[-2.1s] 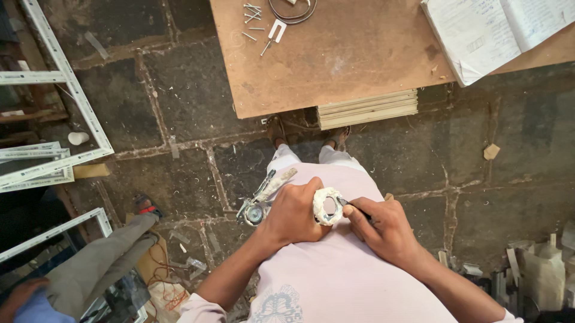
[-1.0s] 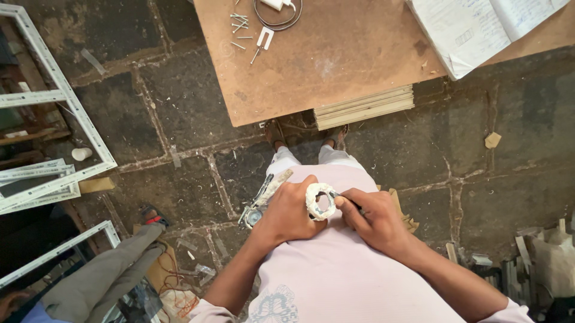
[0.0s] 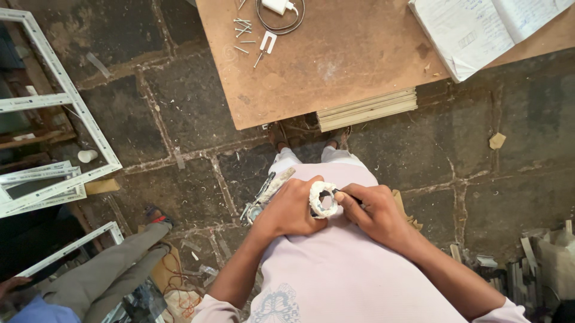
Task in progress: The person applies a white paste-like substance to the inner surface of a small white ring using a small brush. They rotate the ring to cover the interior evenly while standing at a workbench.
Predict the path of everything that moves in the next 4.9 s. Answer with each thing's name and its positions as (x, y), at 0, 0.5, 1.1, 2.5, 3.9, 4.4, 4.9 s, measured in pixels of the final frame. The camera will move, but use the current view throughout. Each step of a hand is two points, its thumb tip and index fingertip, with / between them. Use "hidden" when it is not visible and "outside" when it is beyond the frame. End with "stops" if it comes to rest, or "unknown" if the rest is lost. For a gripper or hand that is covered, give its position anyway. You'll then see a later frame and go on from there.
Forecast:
metal caulking gun with white-crusted ring: (314, 198) (311, 197) (297, 193) (292, 203) hidden hidden (321, 184)
small black-handled blade tool: (347, 196) (347, 195) (333, 194) (333, 193) hidden hidden hidden
left hand: (326, 218)/(320, 196) (320, 221)/(324, 200) (294, 218)/(315, 204) (301, 227)/(308, 208) unknown
right hand: (339, 197)/(339, 201) (338, 198)/(339, 197) (336, 203)/(334, 192) (310, 200)/(319, 202) unknown

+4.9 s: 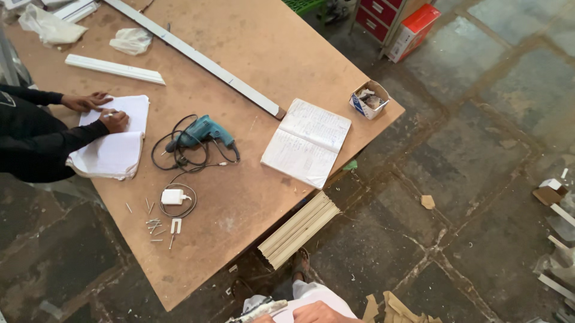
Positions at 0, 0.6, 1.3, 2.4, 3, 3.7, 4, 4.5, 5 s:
metal caulking gun with white-crusted ring: (265, 310) outside outside outside outside (270, 291) (267, 263) (272, 267) (282, 300)
small black-handled blade tool: hidden hidden (296, 265) (244, 304) hidden hidden hidden hidden hidden
left hand: outside outside/(292, 318) outside outside outside (282, 305)/(276, 291) (283, 275)/(275, 264) (289, 277)/(286, 273) (300, 313)/(294, 302)

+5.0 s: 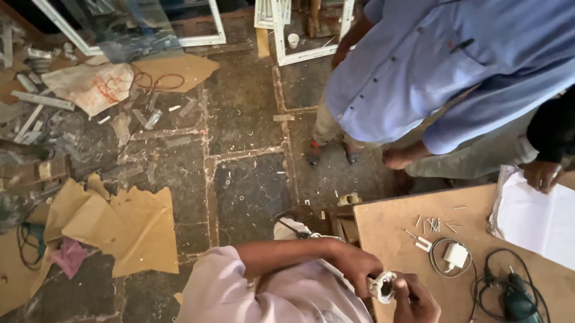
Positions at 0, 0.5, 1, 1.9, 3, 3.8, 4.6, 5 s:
metal caulking gun with white-crusted ring: (378, 284) (372, 262) (367, 254) (366, 229) hidden (348, 245) stops
small black-handled blade tool: hidden hidden hidden hidden hidden (381, 269) (368, 263) (364, 256)
left hand: (361, 295)/(367, 290) (354, 271)/(362, 269) (349, 257)/(353, 255) (351, 237)/(362, 237) (350, 248)/(366, 257) (339, 249)/(353, 243) (339, 249)/(359, 244) (340, 246)/(358, 242)
right hand: (397, 279)/(394, 275) (394, 259)/(392, 256) (394, 257)/(389, 254) (381, 237)/(390, 237) (370, 224)/(383, 223) (358, 254)/(375, 243) (355, 258)/(376, 248) (359, 258)/(379, 248)

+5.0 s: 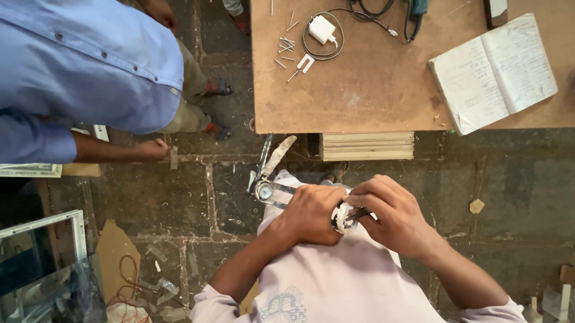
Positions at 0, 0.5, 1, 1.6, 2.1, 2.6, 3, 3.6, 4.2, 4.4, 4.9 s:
metal caulking gun with white-crusted ring: (339, 216) (348, 221) (335, 201) (330, 193) (329, 198) (329, 201) (332, 205) (347, 212) (347, 214) (344, 215) (343, 218)
small black-handled blade tool: (358, 214) (370, 232) (371, 196) (384, 195) (375, 209) (378, 222) (378, 230) (387, 225) stops
left hand: (343, 224)/(341, 202) (347, 219)/(342, 205) (350, 218)/(351, 197) (349, 203)/(354, 184) (344, 204)/(344, 195) (339, 208)/(344, 195) (345, 218)/(349, 209) (354, 223)/(361, 215) (354, 225)/(359, 217) (351, 228)/(354, 220) (347, 232)/(351, 224)
right hand: (359, 215)/(350, 198) (354, 208)/(360, 205) (362, 210)/(361, 185) (383, 194)/(379, 182) (371, 211)/(375, 205) (365, 215)/(370, 212) (372, 226)/(377, 221) (382, 223)/(387, 220) (384, 228)/(389, 224) (383, 227)/(388, 224) (380, 227)/(385, 224)

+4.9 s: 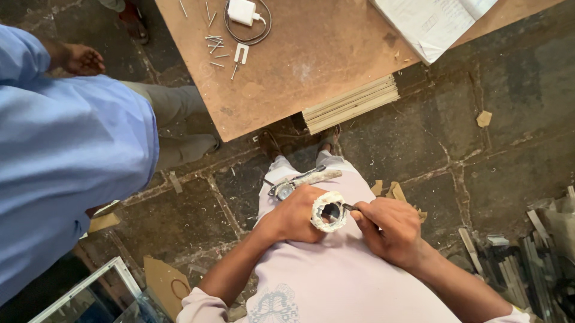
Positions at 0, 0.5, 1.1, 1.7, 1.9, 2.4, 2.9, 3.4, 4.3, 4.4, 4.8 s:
small black-handled blade tool: (356, 210) (352, 207) (349, 207) (347, 205) (349, 206) (352, 207) (352, 205) (352, 203) (349, 198) (348, 202) (347, 209)
left hand: (328, 223)/(328, 215) (328, 224)/(328, 216) (328, 224)/(327, 216) (324, 226)/(326, 215) (331, 219)/(332, 208) (336, 206)/(326, 201) (332, 211)/(329, 205) (330, 214)/(330, 206) (323, 226)/(325, 213) (324, 224)/(326, 208) (335, 216)/(326, 208)
right hand: (353, 211)/(357, 207) (353, 211)/(357, 206) (350, 210)/(354, 205) (348, 207)/(352, 201) (352, 209)/(355, 204) (350, 208)/(355, 204) (350, 205)/(353, 200) (347, 204)/(352, 197) (348, 202)/(351, 194) (352, 206)/(355, 199) (351, 212)/(356, 207)

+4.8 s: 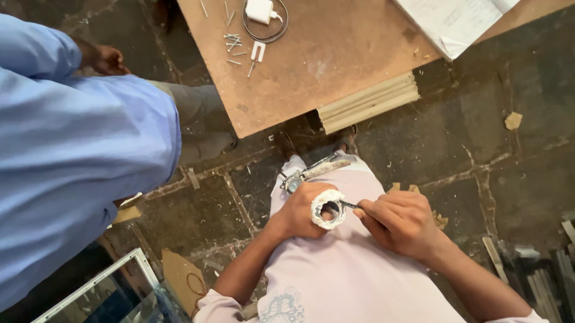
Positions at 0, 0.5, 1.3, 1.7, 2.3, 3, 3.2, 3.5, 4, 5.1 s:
metal caulking gun with white-crusted ring: (317, 208) (325, 214) (326, 213) (328, 218) (328, 211) (326, 208) (326, 209) (327, 211) (327, 211) (322, 205)
small black-handled blade tool: (354, 206) (355, 211) (352, 207) (366, 215) (357, 205) (357, 201) (357, 202) (356, 202) (357, 201) (336, 178)
left hand: (342, 213)/(332, 205) (335, 230)/(340, 217) (332, 231)/(340, 217) (336, 230)/(336, 218) (336, 227)/(340, 214) (334, 227)/(340, 213) (332, 228)/(342, 213) (332, 228)/(342, 213) (335, 226)/(337, 212) (340, 222)/(341, 203)
right hand: (358, 210)/(363, 205) (357, 214)/(362, 209) (353, 210)/(356, 203) (358, 220)/(362, 198) (363, 210)/(364, 203) (361, 203)/(361, 198) (361, 203)/(362, 198) (359, 203)/(361, 198) (361, 200)/(361, 193) (338, 199)/(338, 195)

